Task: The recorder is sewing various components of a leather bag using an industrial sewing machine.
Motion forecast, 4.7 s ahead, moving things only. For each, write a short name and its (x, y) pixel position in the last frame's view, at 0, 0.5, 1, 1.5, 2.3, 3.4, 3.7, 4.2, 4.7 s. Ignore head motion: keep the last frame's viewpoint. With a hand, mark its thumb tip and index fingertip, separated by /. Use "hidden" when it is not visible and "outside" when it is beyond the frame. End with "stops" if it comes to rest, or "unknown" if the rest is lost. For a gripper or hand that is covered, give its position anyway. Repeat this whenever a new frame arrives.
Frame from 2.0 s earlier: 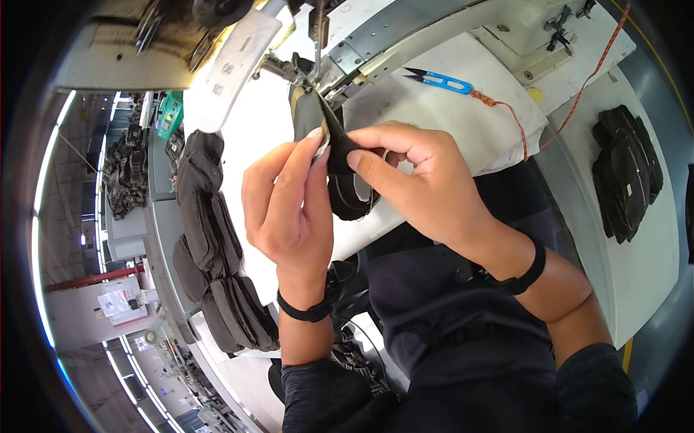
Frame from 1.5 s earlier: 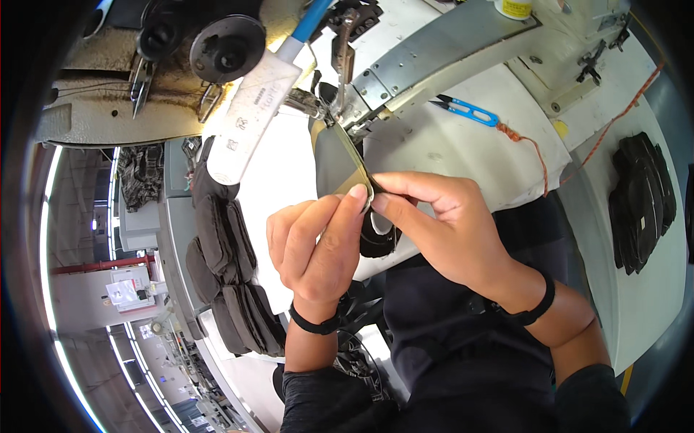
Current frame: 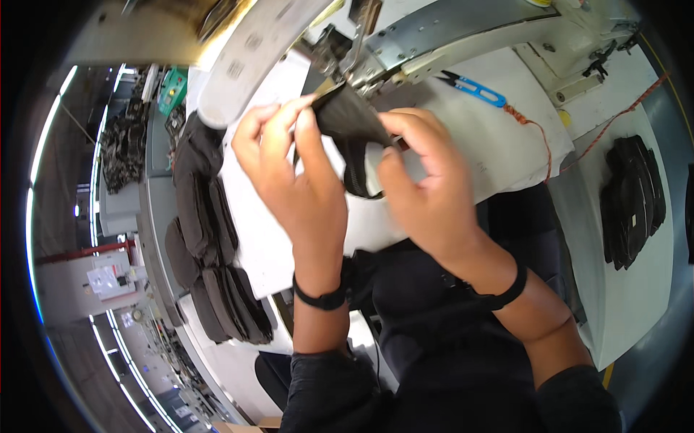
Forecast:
plaid zippered bag with dark lining: (347, 130) (342, 156) (344, 164) (359, 159) (338, 131) (328, 146) (325, 147) (342, 158) (338, 156)
left hand: (307, 119)/(305, 99) (318, 118)/(311, 102) (312, 125)/(334, 101) (340, 116)/(336, 103) (359, 163)/(351, 139) (360, 183)/(364, 156) (360, 183)/(360, 161) (318, 175)/(322, 141) (309, 168)/(321, 136)
right hand: (392, 153)/(382, 119) (340, 134)/(332, 119) (351, 127)/(343, 118) (357, 123)/(350, 119) (395, 174)/(385, 139) (393, 179)/(373, 148) (391, 181)/(374, 152) (389, 185)/(372, 156) (389, 178)/(364, 152)

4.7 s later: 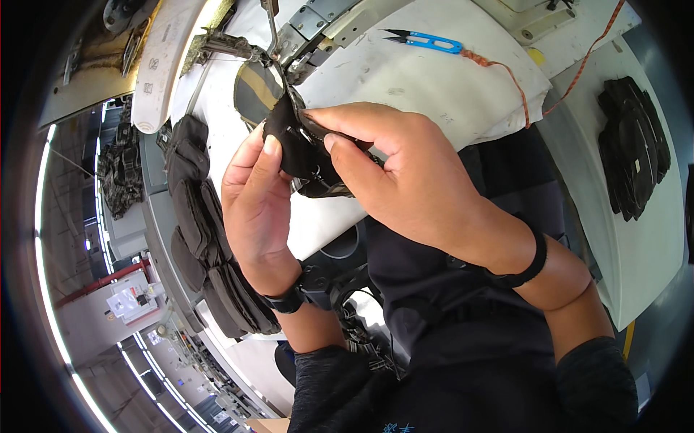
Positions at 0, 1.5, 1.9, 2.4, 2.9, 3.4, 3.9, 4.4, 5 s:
plaid zippered bag with dark lining: (291, 130) (268, 113) (304, 123) (293, 128) (289, 138) (289, 130) (281, 132) (308, 134) (265, 116)
left hand: (266, 147)/(277, 114) (304, 114)/(288, 95) (285, 95)/(273, 78) (247, 90)/(233, 82) (257, 114)/(268, 90) (270, 103)/(270, 81) (250, 100)/(254, 78) (272, 98)/(273, 79) (316, 161)/(290, 101)
right hand: (339, 140)/(312, 120) (329, 108)/(307, 86) (312, 108)/(301, 76) (369, 158)/(348, 133) (313, 121)/(308, 90) (301, 95)/(297, 92) (284, 82)/(314, 92) (302, 97)/(291, 88) (337, 138)/(317, 113)

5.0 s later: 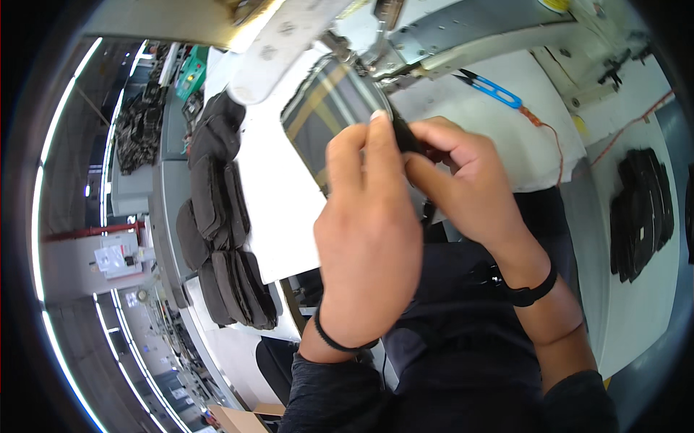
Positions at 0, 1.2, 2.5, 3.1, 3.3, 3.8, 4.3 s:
plaid zippered bag with dark lining: (342, 119) (334, 119) (367, 127) (346, 133) (350, 128) (351, 124) (346, 139)
left hand: (382, 176)/(377, 114) (392, 155)/(388, 117) (363, 97)/(355, 78) (330, 108)/(344, 83) (332, 110)/(350, 94) (317, 108)/(351, 86) (320, 106)/(354, 89)
right hand: (405, 160)/(390, 130) (413, 152)/(392, 126) (380, 105)/(384, 101) (370, 118)/(379, 116) (368, 111)/(385, 110) (374, 119)/(388, 109) (380, 115)/(387, 106)

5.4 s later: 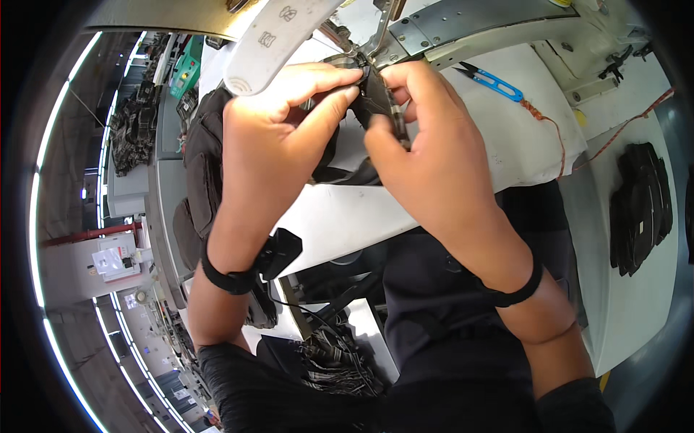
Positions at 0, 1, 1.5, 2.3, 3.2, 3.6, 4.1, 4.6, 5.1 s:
plaid zippered bag with dark lining: (358, 124) (346, 145) (344, 144) (353, 133) (377, 137) (366, 104) (357, 107) (350, 121) (367, 124)
left hand: (342, 101)/(351, 77) (320, 91)/(332, 77) (339, 96)/(344, 82) (348, 108)/(343, 83) (368, 101)/(366, 84) (369, 115)/(364, 79) (375, 137)/(385, 117) (385, 151)/(393, 135) (347, 132)/(349, 100)
right hand: (385, 120)/(393, 91) (372, 108)/(373, 101) (380, 114)/(393, 125) (369, 118)/(373, 109) (389, 114)/(378, 99) (385, 110)/(367, 96) (401, 147)/(397, 119) (406, 155)/(398, 127) (411, 156)/(407, 135)

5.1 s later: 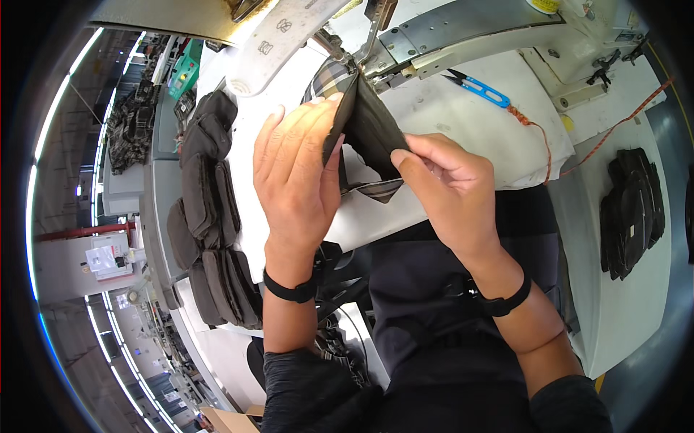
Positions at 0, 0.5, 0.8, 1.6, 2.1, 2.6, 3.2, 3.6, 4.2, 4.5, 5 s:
plaid zippered bag with dark lining: (356, 130) (358, 128) (351, 130) (339, 111) (354, 133) (342, 124) (344, 128) (341, 139) (371, 159) (387, 161) (353, 149)
left hand: (337, 138)/(339, 107) (338, 137)/(351, 110) (337, 133)/(346, 103) (346, 144)/(361, 112) (350, 123)/(360, 95) (338, 104)/(344, 86) (321, 122)/(348, 94) (320, 111)/(348, 84) (353, 106)/(352, 93) (366, 112)/(357, 94) (339, 181)/(305, 152)
right hand: (398, 161)/(394, 141) (385, 155)/(384, 149) (362, 97)/(379, 121) (385, 136)/(384, 134) (383, 123)/(374, 115) (357, 120)/(378, 98) (365, 122)/(366, 112) (368, 113)/(368, 104) (374, 116)/(367, 116) (379, 106)/(369, 121) (376, 142)/(390, 156)

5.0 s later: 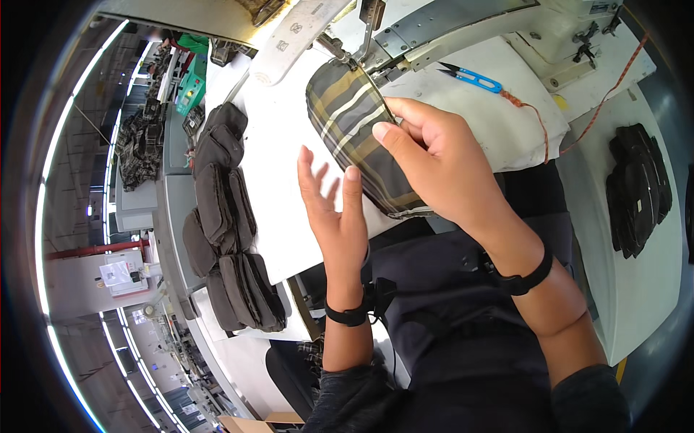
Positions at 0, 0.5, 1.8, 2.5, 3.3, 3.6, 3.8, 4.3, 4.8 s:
plaid zippered bag with dark lining: (360, 139) (354, 162) (329, 101) (322, 171) (316, 178) (351, 171) (365, 166) (370, 203) (377, 201)
blue thread snips on an orange cord: (472, 78) (472, 78) (470, 80) (436, 112) (477, 88) (472, 88) (467, 90) (457, 100) (457, 100)
left hand: (350, 173)/(316, 149) (341, 216)/(324, 182) (303, 130)/(291, 107) (314, 208)/(292, 189) (311, 216)/(290, 194) (349, 232)/(319, 194) (350, 232)/(336, 210) (338, 262)/(329, 258) (351, 257)/(334, 252)
right hand: (380, 130)/(395, 144) (392, 139)/(386, 145) (474, 89)/(470, 72) (428, 112)/(431, 114) (469, 94)/(466, 77) (469, 89)/(466, 76) (465, 88)/(461, 73) (451, 213)/(440, 208) (454, 219)/(445, 214)

